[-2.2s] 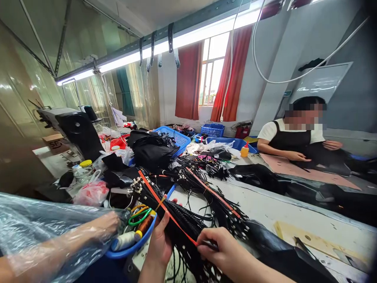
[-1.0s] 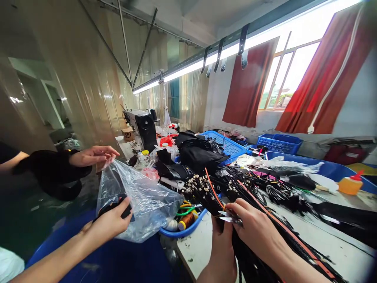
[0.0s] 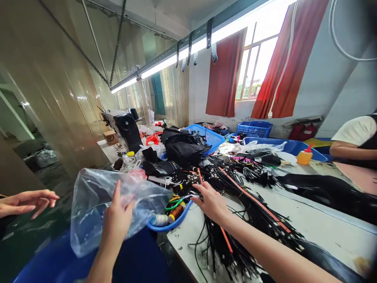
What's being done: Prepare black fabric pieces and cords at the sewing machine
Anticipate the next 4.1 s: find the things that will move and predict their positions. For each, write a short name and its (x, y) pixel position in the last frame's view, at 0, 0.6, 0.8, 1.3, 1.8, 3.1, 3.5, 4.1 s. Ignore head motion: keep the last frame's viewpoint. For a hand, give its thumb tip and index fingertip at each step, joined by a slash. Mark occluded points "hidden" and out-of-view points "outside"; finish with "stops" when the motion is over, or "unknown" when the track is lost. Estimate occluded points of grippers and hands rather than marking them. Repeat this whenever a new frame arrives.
blue thread snips: hidden hidden hidden (259, 115) hidden (264, 144) hidden hidden
clear plastic bag: (112, 206) (173, 158) (184, 149) (213, 144) (213, 156) (211, 161) (217, 184) (213, 181)
left hand: (138, 197)/(120, 177) (158, 171)/(127, 161) (178, 191)/(161, 180) (184, 171)/(182, 170) (177, 176)/(182, 177) (174, 185)/(178, 186) (181, 192)/(181, 189) (185, 196)/(183, 191)
right hand: (194, 196)/(192, 184) (186, 129)/(193, 137) (198, 116)/(208, 126) (241, 116)/(240, 124) unknown

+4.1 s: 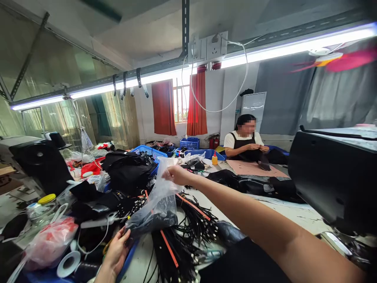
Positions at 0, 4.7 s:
clear plastic bag: (156, 200) outside
left hand: (132, 230)/(129, 224) (142, 257)/(138, 241)
right hand: (164, 182)/(164, 178) (82, 257)/(67, 256)

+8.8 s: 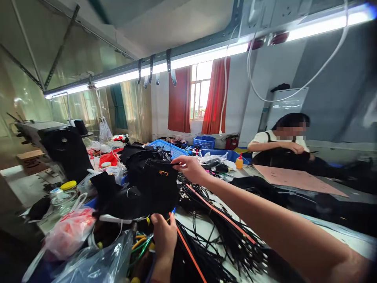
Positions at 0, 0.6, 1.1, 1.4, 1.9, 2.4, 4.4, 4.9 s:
small black fabric piece with gold trim: (154, 187) (199, 206) (200, 211) stops
large black fabric piece: (296, 279) (296, 279) (296, 279) (296, 279) (296, 279) (296, 279) hidden outside
left hand: (168, 212)/(159, 207) (196, 220)/(188, 197) (198, 221)/(188, 197) (199, 225)/(188, 196) (204, 225)/(189, 196) (210, 222)/(191, 196) (202, 224)/(188, 197) (202, 224)/(189, 197)
right hand: (174, 166)/(169, 164) (223, 199)/(216, 196) unknown

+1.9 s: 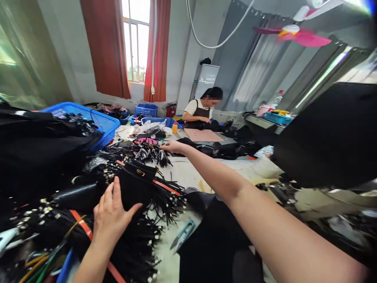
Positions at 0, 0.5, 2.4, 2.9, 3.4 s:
large black fabric piece: (215, 244) (215, 244) hidden (260, 233) (262, 235)
right hand: (163, 147)/(166, 149) (267, 236)/(252, 220) unknown

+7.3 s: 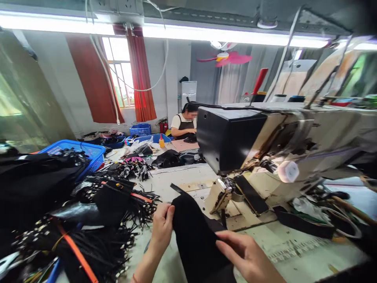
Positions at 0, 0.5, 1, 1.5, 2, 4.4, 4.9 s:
small black fabric piece with gold trim: (112, 202) (105, 197) (105, 205) (108, 223) (96, 200) (112, 195) (120, 195)
large black fabric piece: (197, 240) (195, 232) (193, 225) (202, 226) stops
black cord bundle with gold tips: (166, 159) (166, 159) (166, 159) (166, 159) (166, 159) (151, 154) (149, 143)
left hand: (172, 204)/(173, 216) (123, 184)/(128, 174) (101, 215)/(110, 211) (105, 249)/(110, 253) (103, 208)/(102, 208) (119, 195)/(120, 185) unknown

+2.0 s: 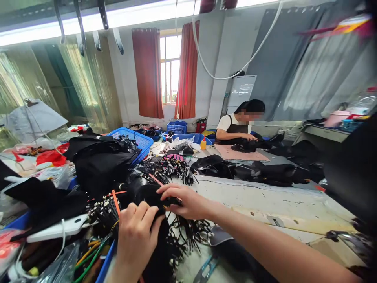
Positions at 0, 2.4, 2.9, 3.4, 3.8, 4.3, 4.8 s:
small black fabric piece with gold trim: (150, 198) (160, 194) (169, 197) (178, 200) stops
black cord bundle with gold tips: (211, 166) (196, 157) (197, 144) (228, 195) outside outside outside
left hand: (160, 213)/(159, 213) (172, 200)/(175, 189) unknown
right hand: (169, 211)/(161, 207) (195, 149)/(196, 150) (203, 137)/(202, 140) (243, 180)/(234, 193) outside outside outside

